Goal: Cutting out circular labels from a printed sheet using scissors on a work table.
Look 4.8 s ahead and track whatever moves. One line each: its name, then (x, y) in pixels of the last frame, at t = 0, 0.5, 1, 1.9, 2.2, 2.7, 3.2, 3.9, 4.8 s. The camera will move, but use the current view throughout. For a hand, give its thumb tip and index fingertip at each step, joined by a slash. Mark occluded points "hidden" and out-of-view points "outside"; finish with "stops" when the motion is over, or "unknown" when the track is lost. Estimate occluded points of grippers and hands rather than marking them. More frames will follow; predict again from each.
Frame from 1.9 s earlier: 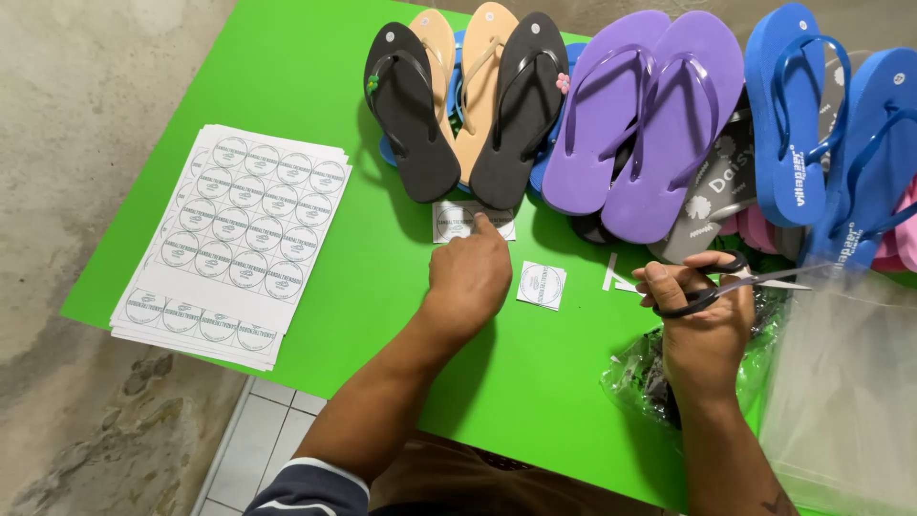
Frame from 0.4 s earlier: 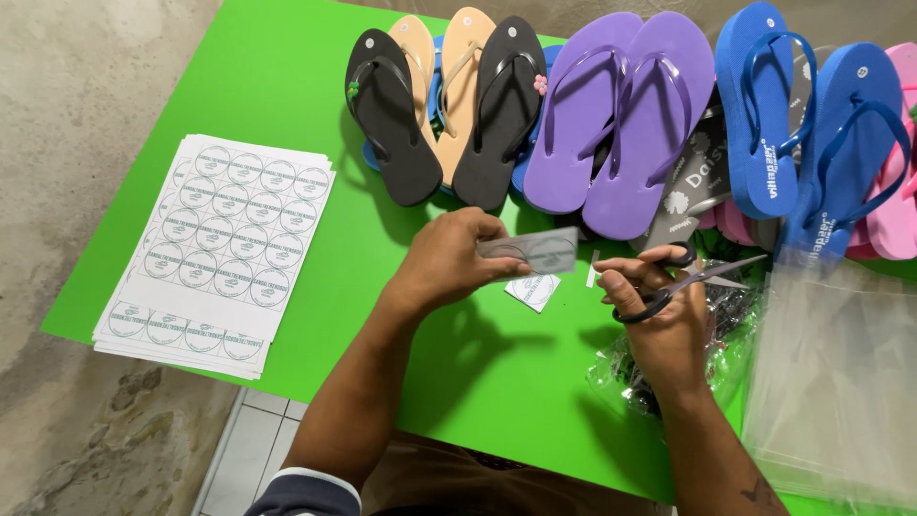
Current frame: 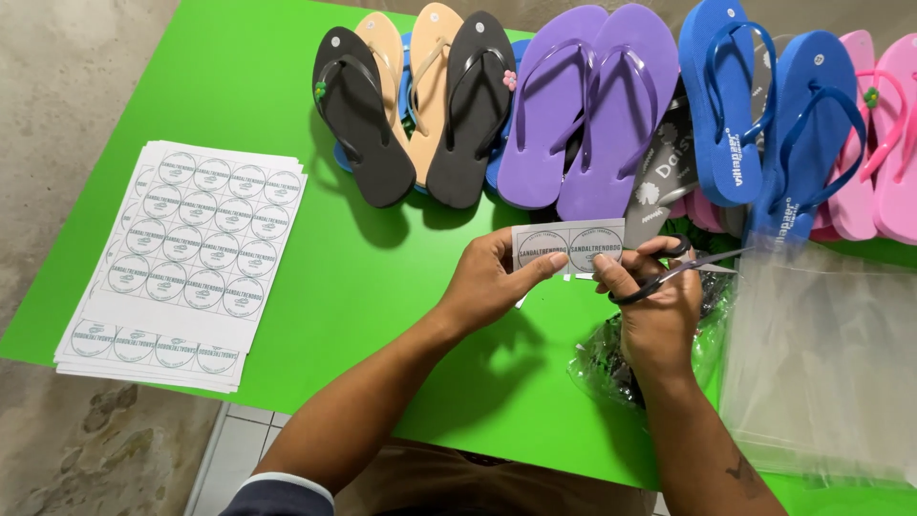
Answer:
black-handled scissors: (679, 267) (690, 270) (700, 268) (561, 291) stops
square paper label with round logo: (596, 245) (600, 241) (603, 236) (588, 225) (591, 228) (591, 229) (592, 229) (588, 226) (582, 223)
square paper label with round logo: (540, 249) (544, 241) (545, 236) (532, 228) stops
left hand: (561, 259)/(553, 254) (559, 238)/(548, 249) (549, 237)/(539, 245) (537, 224)/(531, 233) stops
right hand: (602, 255)/(642, 250) (613, 250)/(655, 246) (640, 245)/(644, 242) (553, 304)/(540, 340) (552, 302)/(545, 342) (551, 303)/(543, 343) (550, 303)/(545, 343) (546, 301)/(547, 345) (543, 302)/(547, 347)

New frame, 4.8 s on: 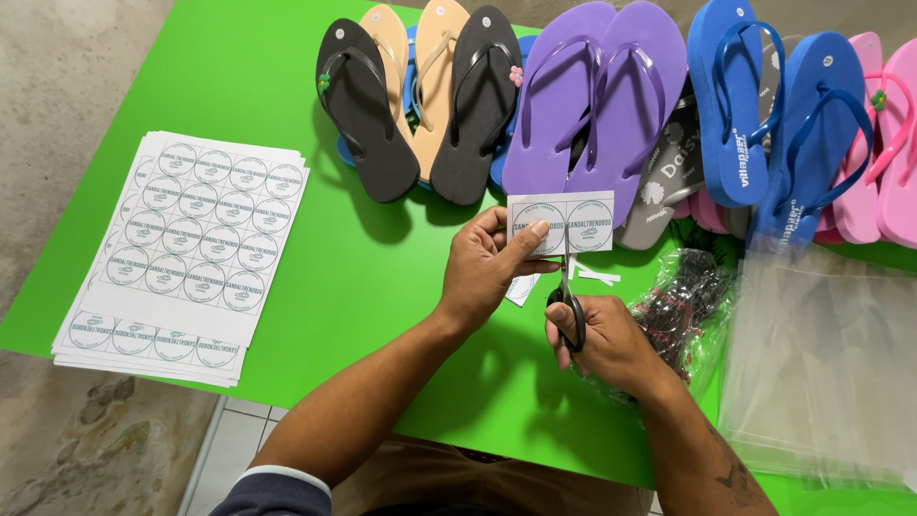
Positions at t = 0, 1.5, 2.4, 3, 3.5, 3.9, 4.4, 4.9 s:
square paper label with round logo: (589, 222) (587, 232) (585, 240) (586, 241) (586, 241) (583, 241) (592, 255) (592, 254)
square paper label with round logo: (537, 225) (527, 237) (528, 244) (529, 245) (529, 244) (526, 246) (535, 256) (535, 255)
left hand: (544, 222)/(536, 228) (545, 224)/(539, 229) (550, 229)/(543, 236) (553, 231)/(544, 238) (553, 232)/(545, 237) (551, 229)/(544, 233) (557, 241)/(548, 245) (556, 239)/(547, 245)

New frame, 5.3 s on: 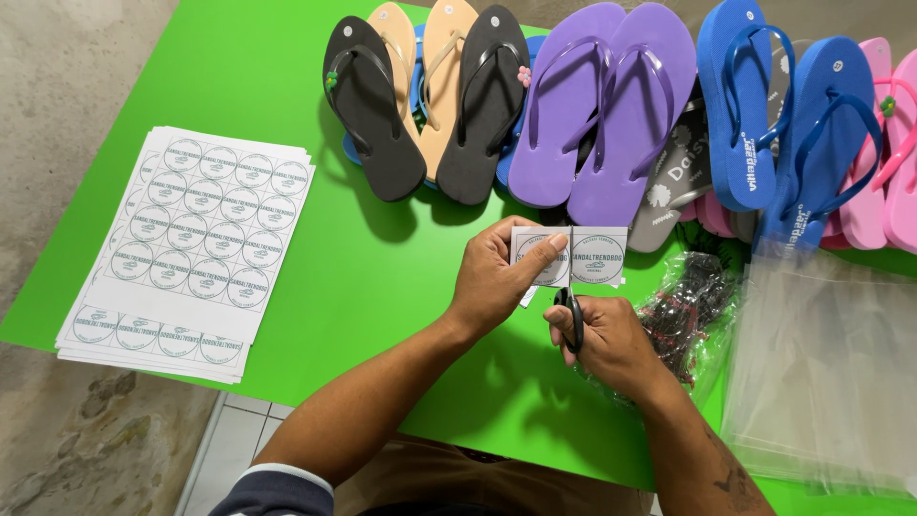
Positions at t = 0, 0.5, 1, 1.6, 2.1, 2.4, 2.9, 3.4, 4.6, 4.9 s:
black-handled scissors: (570, 298) (568, 298) (562, 297) (559, 298) (649, 266) (681, 274) (689, 273) (693, 278) (681, 280) (681, 274)
square paper label with round logo: (598, 255) (593, 252) (588, 257) (584, 258) (561, 230) (578, 271) (585, 256) (600, 243) (572, 244) (568, 243)
square paper label with round logo: (540, 255) (537, 257) (531, 259) (527, 261) (508, 235) (532, 259) (494, 260) (456, 261) stops
left hand: (562, 241)/(553, 245) (566, 246)/(552, 241) (570, 255)/(546, 225) (567, 255)/(543, 225) (541, 225)/(530, 204) (554, 251)/(557, 234) (481, 249)/(471, 229) (574, 248)/(544, 225) (569, 255)/(560, 258) (576, 251)/(564, 258)
right hand: (546, 304)/(554, 343) (544, 302)/(555, 343) (538, 303)/(554, 345) (534, 310)/(554, 353) (600, 270)/(591, 288) (601, 262)/(637, 251) (608, 261)/(643, 248) (615, 259)/(651, 246) (596, 267)/(627, 252) (598, 265)/(616, 256)

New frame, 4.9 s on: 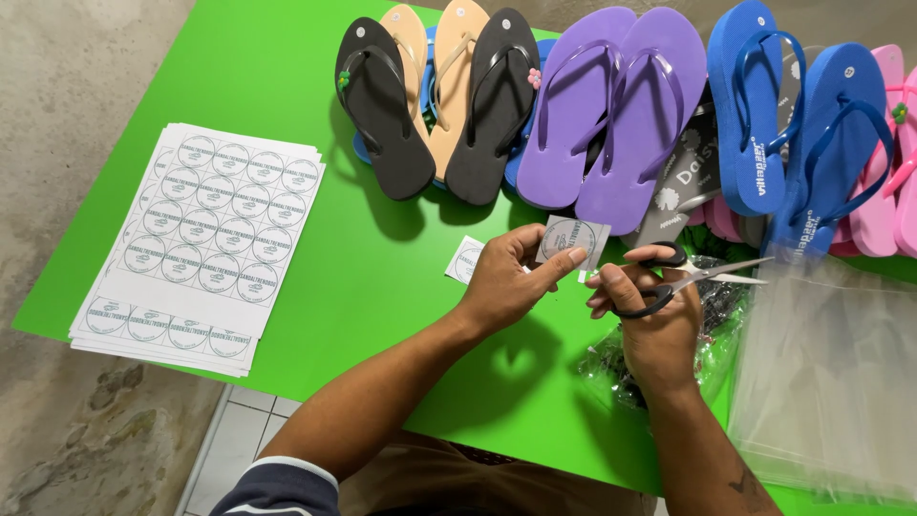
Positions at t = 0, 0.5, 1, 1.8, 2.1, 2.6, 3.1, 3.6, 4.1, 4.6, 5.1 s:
black-handled scissors: (688, 277) (576, 292) (575, 292) (575, 292) (575, 292) (576, 292) (575, 290) stops
square paper label with round logo: (575, 244) (550, 222) (560, 231) (561, 234) (561, 234) (561, 233) (558, 232) (556, 231) (555, 231) (554, 231) (546, 234)
left hand: (583, 252)/(570, 258) (565, 224)/(555, 232) (573, 237)/(563, 244) (572, 240)/(560, 249) (572, 242)/(560, 250) (573, 237)/(561, 248) (569, 235)/(558, 245) (572, 233)/(561, 243) (571, 232)/(560, 243) (570, 231)/(559, 240) (566, 226)/(557, 236)
right hand: (605, 267)/(623, 258) (569, 304)/(544, 334) (564, 303)/(548, 337) (565, 302)/(553, 339) (565, 300)/(552, 338) (563, 299)/(553, 341) (560, 299)/(554, 343) (557, 300)/(554, 344) (554, 300)/(556, 344) (552, 300)/(556, 343) (547, 303)/(553, 346)

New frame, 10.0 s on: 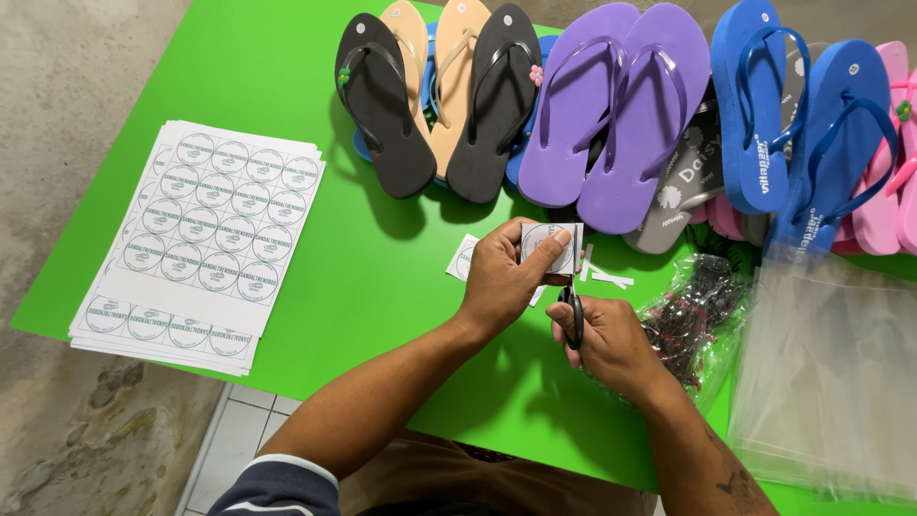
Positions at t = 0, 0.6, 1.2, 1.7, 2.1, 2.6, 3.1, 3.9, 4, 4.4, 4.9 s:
black-handled scissors: (573, 294) (576, 294) (575, 294) (574, 293) (590, 278) (637, 262) (640, 264) (639, 263) (639, 263) (668, 264) (640, 273)
square paper label with round logo: (550, 248) (552, 251) (551, 251) (549, 251) (553, 254) (549, 248) (537, 277) (540, 288) (540, 287) (536, 226) (575, 261)
left hand: (565, 234)/(559, 240) (566, 236)/(560, 241) (566, 235)/(560, 241) (565, 236)/(560, 241) (569, 237)/(566, 242) (548, 243)/(549, 227) (534, 267)/(531, 255) (536, 306)/(528, 272) (537, 304)/(530, 275) (559, 249)/(546, 228) (579, 294)/(577, 254)
right hand: (548, 300)/(556, 342) (553, 299)/(557, 340) (551, 297)/(556, 341) (550, 297)/(559, 342) (563, 283)/(564, 336) (625, 260)/(584, 304) (630, 258)/(585, 301) (623, 260)/(585, 300) (624, 260)/(585, 299) (634, 261)/(600, 276) (592, 277)/(626, 262)

